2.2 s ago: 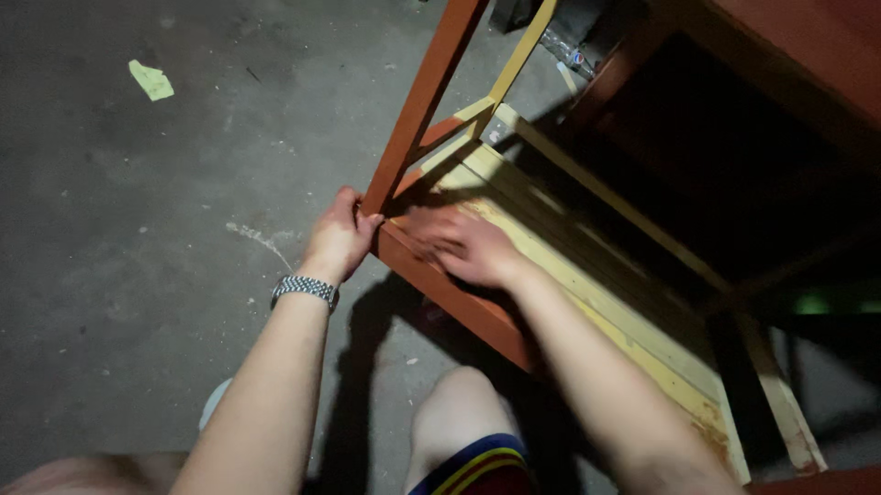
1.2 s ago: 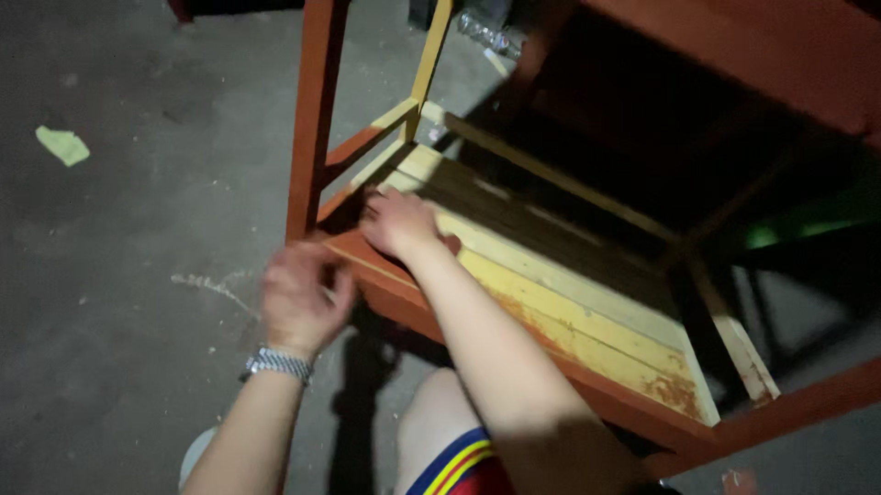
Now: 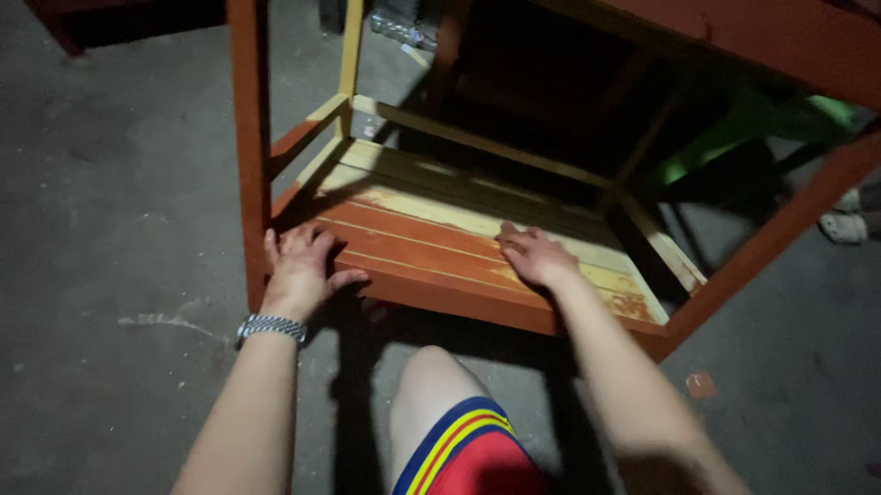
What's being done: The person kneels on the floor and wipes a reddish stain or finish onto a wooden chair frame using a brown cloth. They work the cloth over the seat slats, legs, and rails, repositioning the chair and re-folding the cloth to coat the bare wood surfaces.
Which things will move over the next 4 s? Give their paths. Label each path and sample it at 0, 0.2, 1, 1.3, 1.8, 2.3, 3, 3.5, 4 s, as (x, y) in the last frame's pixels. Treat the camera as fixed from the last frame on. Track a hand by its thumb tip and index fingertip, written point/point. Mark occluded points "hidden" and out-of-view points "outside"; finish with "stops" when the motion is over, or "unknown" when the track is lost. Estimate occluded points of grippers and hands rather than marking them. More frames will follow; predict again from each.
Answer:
brown cloth: (520, 253) (463, 244) (539, 266) (473, 248) (583, 273) (590, 270) (575, 266) (558, 259) (561, 254)
left hand: (367, 277)/(336, 238) (364, 280)/(333, 240) (427, 314)/(398, 258) (442, 310)/(418, 270) (442, 310)/(418, 267) (441, 311)/(416, 263) (446, 311)/(425, 269) stops
right hand: (500, 247)/(506, 234) (434, 235)/(447, 227) (508, 257)/(521, 245) (461, 248)/(456, 223) (556, 273)/(565, 265) (568, 260)/(572, 245) (545, 256)/(549, 245) (541, 261)/(541, 253) (540, 262)/(533, 255)

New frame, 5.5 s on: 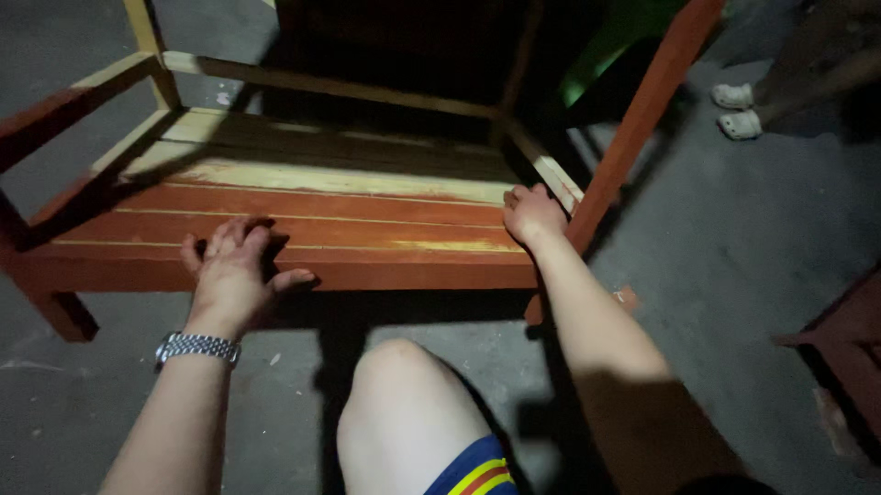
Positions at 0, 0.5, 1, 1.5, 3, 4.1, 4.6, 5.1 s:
brown cloth: (523, 210) (406, 212) (389, 221) (485, 221) (326, 220) (409, 209) (494, 226) (512, 235)
left hand: (313, 277)/(277, 232) (314, 277)/(275, 228) (315, 276)/(279, 232) (317, 277)/(280, 232) (310, 276)/(219, 192) (422, 204)/(402, 170) (540, 250)/(546, 232) (519, 262)/(526, 251)
right hand: (503, 205)/(508, 190) (394, 219)/(391, 195) (377, 241)/(380, 227) (489, 241)/(488, 236) (328, 252)/(316, 223) (512, 224)/(529, 192) (567, 221)/(578, 208) (571, 229)/(578, 217)

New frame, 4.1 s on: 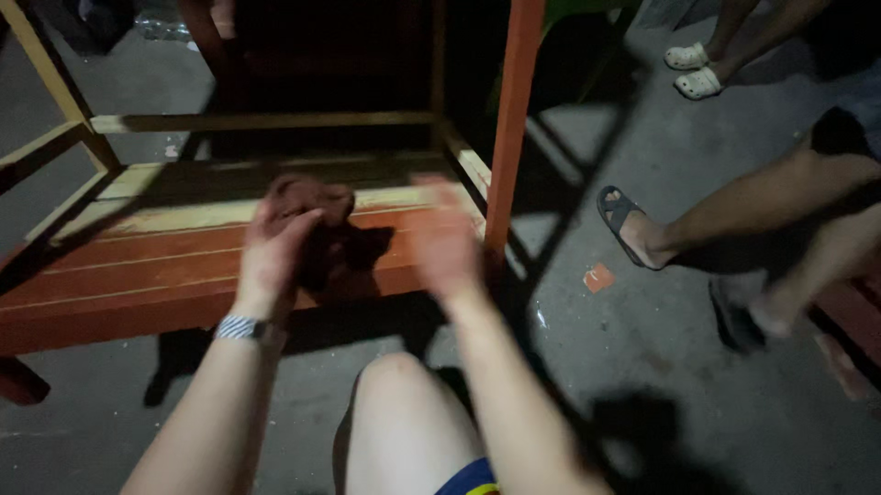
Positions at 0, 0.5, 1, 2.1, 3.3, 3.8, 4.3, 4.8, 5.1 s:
brown cloth: (317, 220) (423, 222) (443, 228) (441, 200) (465, 207) (441, 195) (472, 222) (442, 210) (431, 199)
left hand: (323, 212)/(306, 184) (470, 238)/(476, 219) (452, 253)/(460, 242) (477, 220)/(479, 219) (487, 230)/(486, 225) (480, 199)/(476, 191) (481, 238)/(491, 230) (463, 232)/(465, 227) (469, 216)/(471, 211)
right hand: (423, 216)/(435, 183) (494, 205)/(508, 190) (501, 212)/(508, 199) (503, 209)/(509, 201) (502, 211)/(513, 195) (503, 207)/(514, 196) (497, 206)/(508, 192) stops

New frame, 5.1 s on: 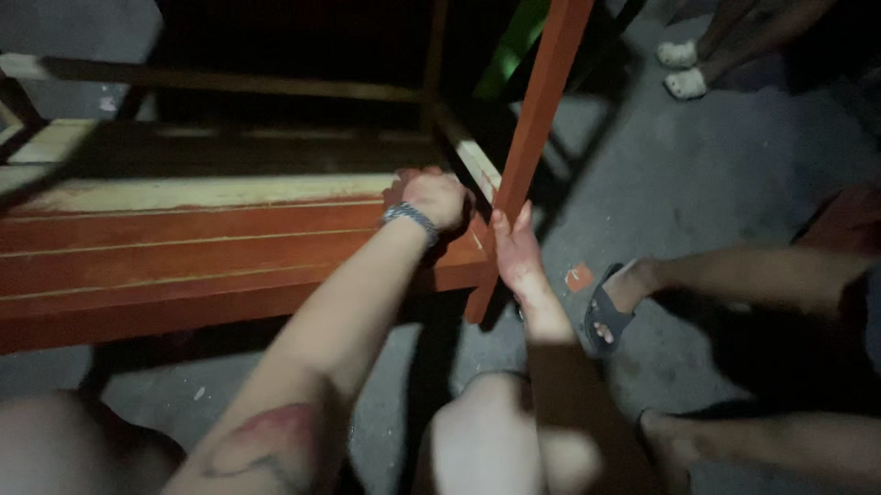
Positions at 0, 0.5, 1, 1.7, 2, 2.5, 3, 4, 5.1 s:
brown cloth: (427, 195) (474, 173) (480, 178) (484, 153) (478, 150) (484, 158) (473, 198) (464, 172) (497, 239)
left hand: (468, 217)/(469, 211) (491, 134)/(479, 112) (489, 146)/(480, 138) (505, 143)/(488, 125) (502, 147)/(502, 142) (515, 159)/(514, 152) (518, 170)/(521, 169) (473, 114)/(451, 112) (412, 241)/(396, 210)
right hand: (495, 212)/(510, 190) (502, 210)/(509, 192) (501, 214)/(512, 194) (499, 218)/(511, 198) (500, 218)/(514, 196) (503, 218)/(529, 191) (500, 212)/(523, 186) (500, 212)/(522, 193) (537, 209)/(537, 189)

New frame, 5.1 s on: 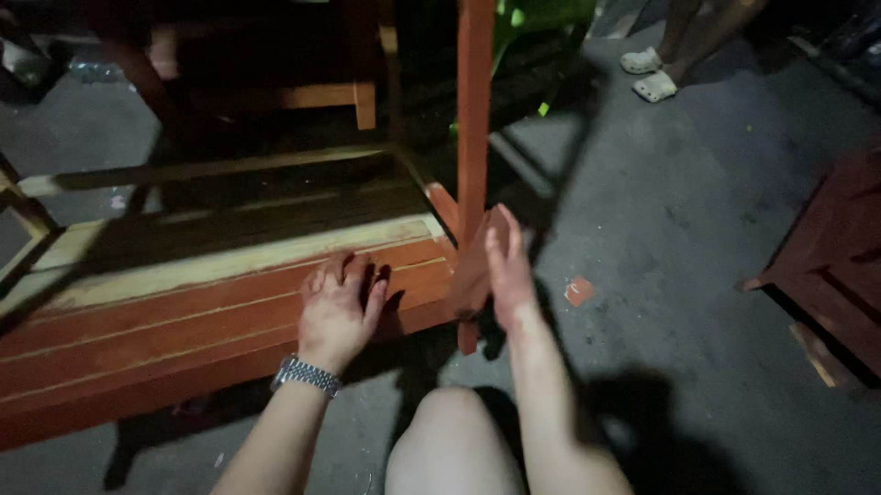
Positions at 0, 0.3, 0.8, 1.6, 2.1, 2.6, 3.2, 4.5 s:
brown cloth: (475, 268) (464, 211) (470, 223) (487, 222) (412, 256) (392, 271) outside (177, 334)
left hand: (388, 284)/(371, 257) (401, 285)/(370, 252) (405, 284)/(370, 251) (401, 274)/(367, 247) (322, 284)/(309, 259) outside outside outside
right hand: (504, 234)/(506, 214) (463, 180)/(452, 187) (469, 195)/(462, 200) (479, 191)/(487, 185) (399, 269)/(417, 225) (343, 268)/(370, 238) outside/(24, 353) (187, 386)/(142, 362)

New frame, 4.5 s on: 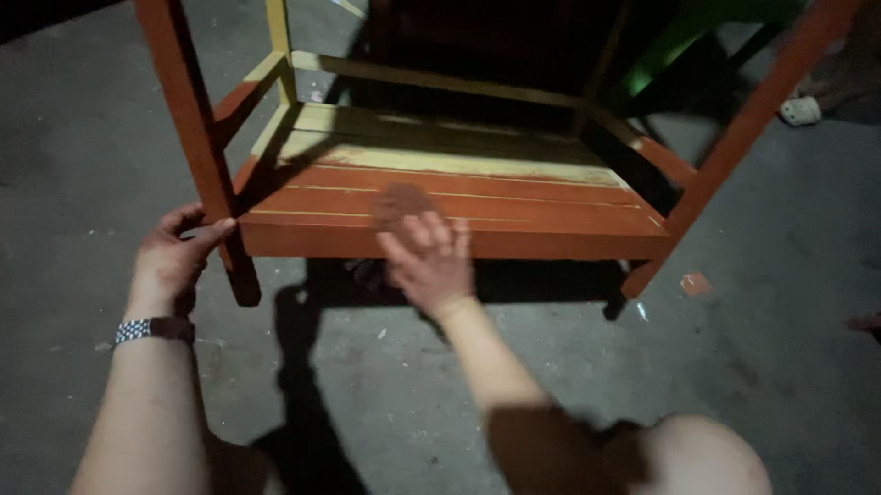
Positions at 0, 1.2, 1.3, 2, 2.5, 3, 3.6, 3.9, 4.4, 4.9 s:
brown cloth: (405, 220) (544, 244) (484, 240) (219, 318) (292, 244) (267, 236) (180, 221) (215, 160) (201, 32) (180, 17)
left hand: (236, 225)/(207, 206) (148, 184)/(218, 207) (124, 184)/(215, 201) outside/(113, 169) (74, 172)/(185, 180) (172, 195)/(226, 212) (153, 183)/(166, 157) (223, 152)/(208, 134) (213, 27)/(196, 2) (197, 6)/outside
right hand: (394, 266)/(382, 233) (556, 228)/(588, 230) (488, 224)/(521, 223) (213, 302)/(237, 269) (288, 245)/(312, 206) (258, 277)/(243, 241) (234, 222)/(241, 174) (324, 178)/(336, 143) (306, 193)/(326, 150) (290, 132)/(295, 101)

